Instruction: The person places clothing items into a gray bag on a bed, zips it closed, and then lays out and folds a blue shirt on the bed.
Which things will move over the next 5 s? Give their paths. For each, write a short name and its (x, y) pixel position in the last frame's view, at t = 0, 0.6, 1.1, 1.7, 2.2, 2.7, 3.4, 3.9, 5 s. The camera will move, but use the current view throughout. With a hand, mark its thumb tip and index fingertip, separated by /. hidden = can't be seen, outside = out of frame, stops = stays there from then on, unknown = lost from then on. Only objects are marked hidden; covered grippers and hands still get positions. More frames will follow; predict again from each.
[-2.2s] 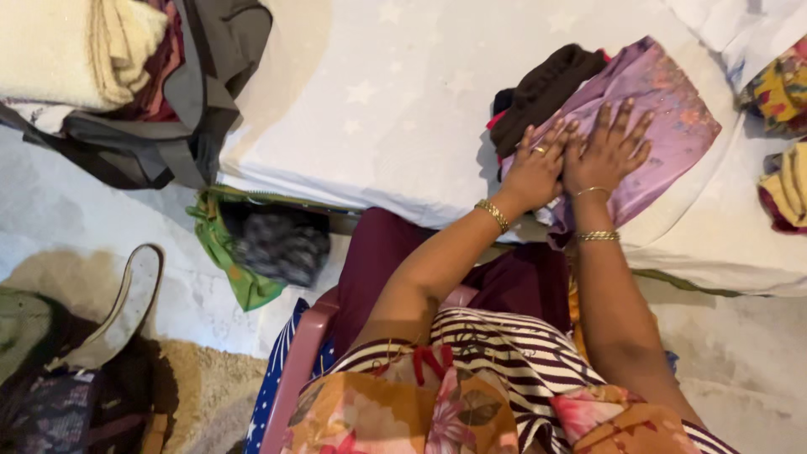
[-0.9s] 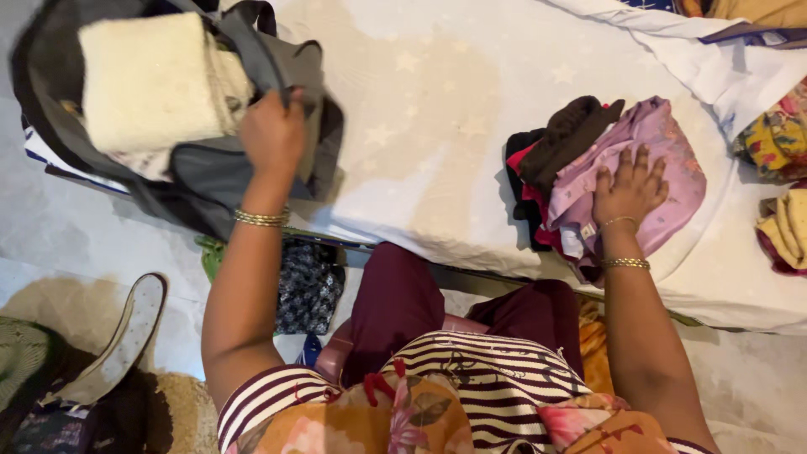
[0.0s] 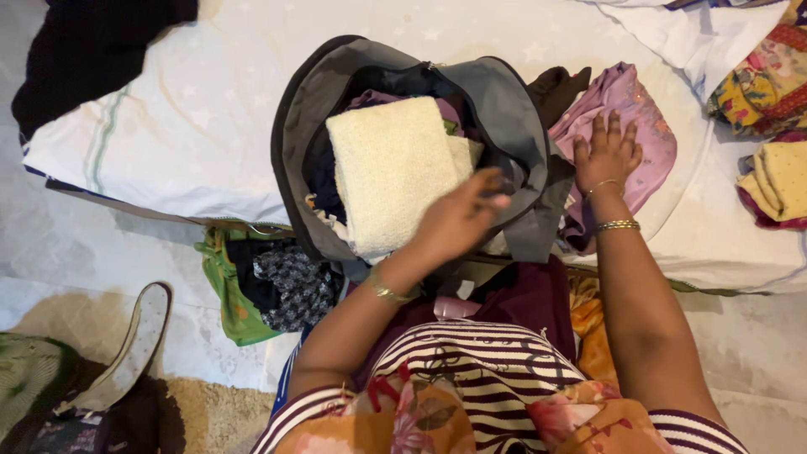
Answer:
gray duffel bag: (416, 158) (408, 159) (438, 174) (415, 171) (415, 171) (415, 171) (415, 171) (409, 169) (440, 180)
folded cream towel: (396, 172) (396, 172) (439, 174) (416, 174) (420, 178) (407, 183) (404, 175) (400, 181) (415, 183)
left hand: (497, 206)/(491, 172) (324, 182)/(271, 154) (343, 205)/(325, 180) (397, 191)/(373, 155) (418, 188)/(367, 154) (399, 156)/(357, 136) (373, 161)/(349, 165) (293, 158)/(299, 166) (349, 153)/(344, 172)
right hand: (577, 140)/(599, 117) (495, 123)/(503, 98) (390, 183)/(393, 132) (378, 171)/(386, 128) (454, 171)/(467, 167) (422, 191)/(457, 172) (377, 182)/(388, 136) stops

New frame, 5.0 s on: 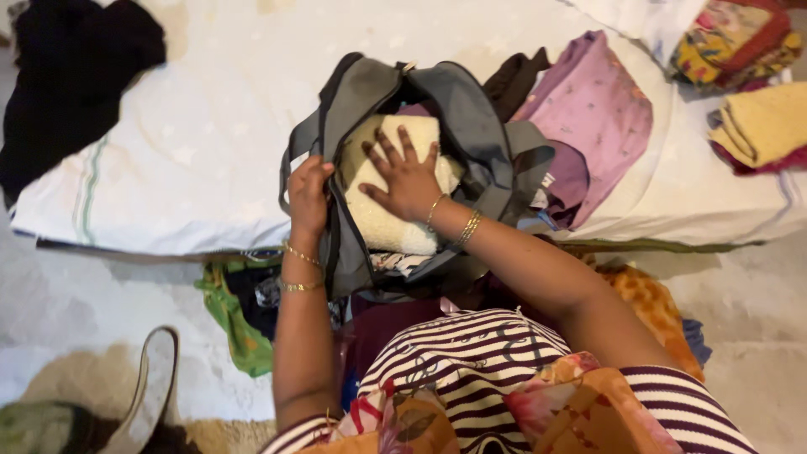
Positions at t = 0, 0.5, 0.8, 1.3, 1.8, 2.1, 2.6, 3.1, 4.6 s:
gray duffel bag: (414, 174) (425, 162) (417, 165) (414, 175) (412, 177) (417, 173) (408, 175) stops
folded cream towel: (393, 184) (395, 180) (390, 180) (392, 229) (396, 214) (403, 209) (368, 205) (367, 205) (369, 198)
pink floral garment: (590, 126) (590, 126) (590, 126) (590, 126) (590, 126) (590, 126) (583, 127) (597, 125) (415, 165)
left hand: (325, 164)/(323, 183) (323, 151)/(326, 168) (319, 153)/(322, 170) (332, 173)/(330, 185) (361, 164)/(353, 176) (367, 162)/(360, 177) (424, 177)/(399, 152) (431, 187)/(405, 156) (400, 144)/(343, 98)
right hand: (362, 188)/(366, 144) (379, 204)/(378, 155) (394, 156)/(402, 112) (351, 204)/(368, 145) (380, 176)/(384, 130) (603, 127)/(624, 110) (622, 139)/(607, 132) (624, 137)/(621, 120) (447, 158)/(466, 132)

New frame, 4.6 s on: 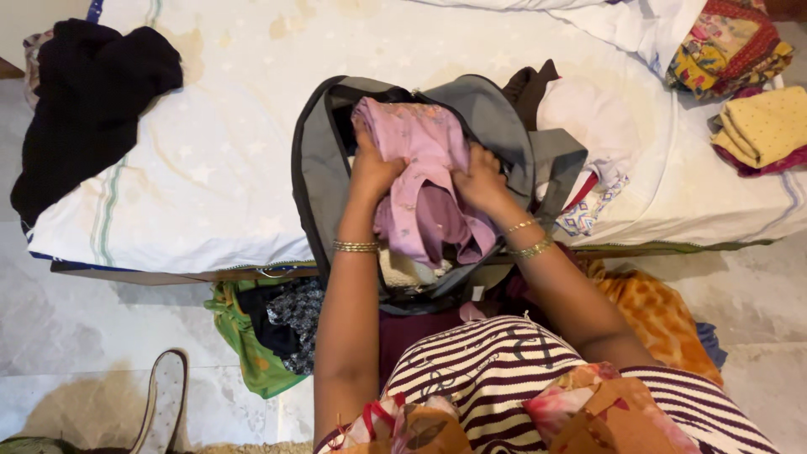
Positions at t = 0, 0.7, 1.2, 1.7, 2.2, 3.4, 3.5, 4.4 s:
gray duffel bag: (429, 192) (410, 207) (409, 207) (408, 196) (387, 186) stops
pink floral garment: (422, 179) (460, 184) (475, 203) (473, 181) hidden (455, 197) stops
bundle of white, brown and red clothes: (574, 129) (574, 129) (574, 129) (574, 129) (574, 129) (558, 125) (566, 121) (588, 94)
left hand: (407, 159)/(353, 118) (484, 180)/(436, 120) (489, 199)/(474, 156) (474, 202)/(479, 172) (480, 211)/(480, 187) (399, 175)/(359, 143) (400, 174)/(360, 141) (405, 174)/(371, 142)
right hand: (453, 172)/(471, 147) (505, 162)/(508, 147) (506, 169)/(511, 158) (506, 169)/(508, 139) (572, 161)/(582, 139) (604, 157)/(605, 131) (609, 146)/(615, 120) (625, 95)/(644, 75)

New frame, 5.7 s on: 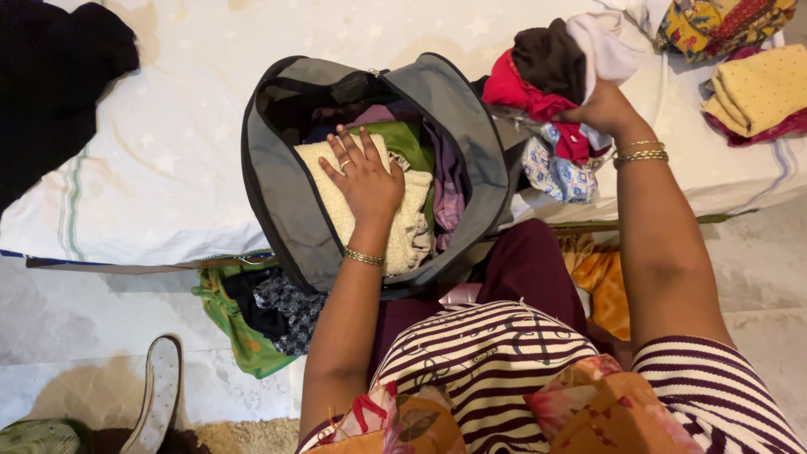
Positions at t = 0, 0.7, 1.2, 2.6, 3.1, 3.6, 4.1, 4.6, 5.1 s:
gray duffel bag: (376, 174) (376, 174) (376, 174) (391, 181) (395, 186) (390, 179) (384, 177) (381, 177) (388, 179)
bundle of white, brown and red clothes: (561, 69) (653, 50) (404, 92) (415, 169) (429, 156) (420, 160) (430, 156) (428, 148) (427, 163)
left hand: (395, 162)/(358, 129) (392, 162)/(355, 128) (331, 146)/(329, 123) (391, 146)/(375, 93) (401, 122)/(396, 106) (476, 180)/(463, 140) (462, 204)/(467, 176) (431, 157)/(406, 141) (358, 192)/(317, 166)
right hand: (556, 120)/(568, 73) (665, 81)/(653, 65) (471, 166)/(480, 142) (484, 93)/(487, 99) (506, 90)/(501, 89) (485, 103)/(484, 87) (477, 107)/(487, 80) (463, 90)/(476, 69) (471, 114)/(487, 87)

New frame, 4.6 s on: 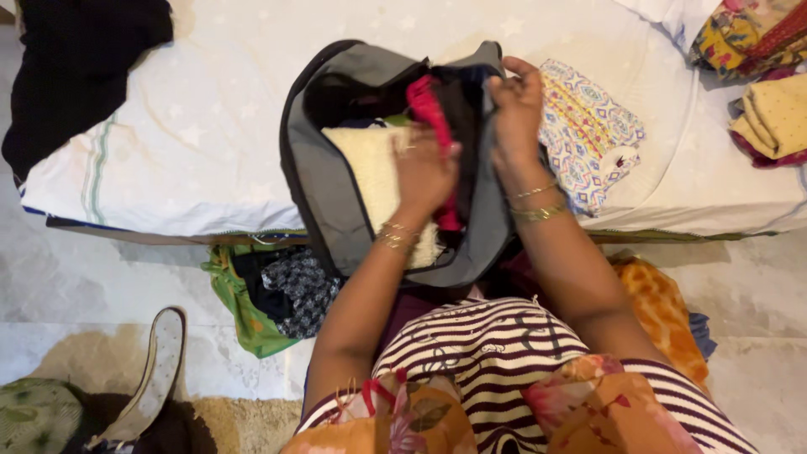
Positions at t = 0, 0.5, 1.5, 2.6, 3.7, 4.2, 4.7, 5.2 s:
gray duffel bag: (401, 164) (408, 166) (418, 163) (406, 175) stops
white geometric-patterned garment: (590, 134) (590, 134) (590, 134) (576, 118) (789, 215) (410, 197) (418, 187) (390, 210)
left hand: (451, 150)/(428, 132) (378, 177)/(340, 146) (408, 213)/(392, 209) (419, 152)/(391, 127) (429, 142)/(397, 118) (305, 103)/(351, 105) (355, 88)/(358, 93) (347, 72)/(343, 61)
right hand: (492, 83)/(507, 63) (498, 107)/(517, 82) (530, 115)/(514, 111) (575, 156)/(563, 141) (675, 137)/(667, 107) (450, 210)/(443, 195) (465, 273)/(475, 260) (391, 206)/(400, 144)

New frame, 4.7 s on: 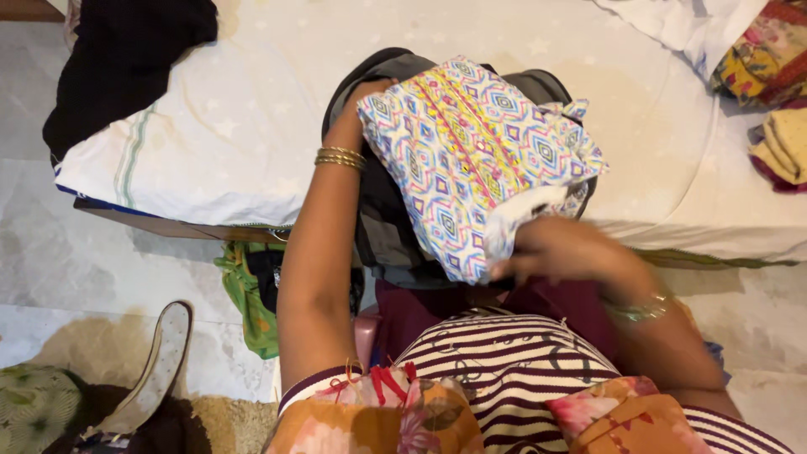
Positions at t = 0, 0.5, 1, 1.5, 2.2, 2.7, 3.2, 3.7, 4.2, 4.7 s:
gray duffel bag: (435, 177) (446, 167) (461, 164) (466, 150) (475, 154) (475, 145) (458, 162) (454, 160) (441, 167) (451, 183)
white geometric-patterned garment: (477, 158) (489, 176) (494, 140) (482, 125) (482, 123) (480, 103) (480, 121) (465, 141) (436, 147) (443, 155)
left hand: (398, 88)/(399, 93) (398, 67)/(395, 57) (422, 79)/(424, 65) (379, 138)/(363, 105) (393, 134)/(394, 146) (406, 127)/(395, 128) (494, 107)/(495, 75) (501, 168)/(497, 125) (497, 150)/(483, 135) (508, 154)/(490, 122)
right hand: (499, 260)/(508, 250) (433, 190)/(447, 131) (413, 133)/(430, 96) (423, 89)/(443, 82) (434, 167)/(406, 114) (419, 152)/(417, 104) (556, 130)/(560, 109) (575, 35)/(601, 4) (489, 119)/(493, 95) (453, 80)/(453, 84)

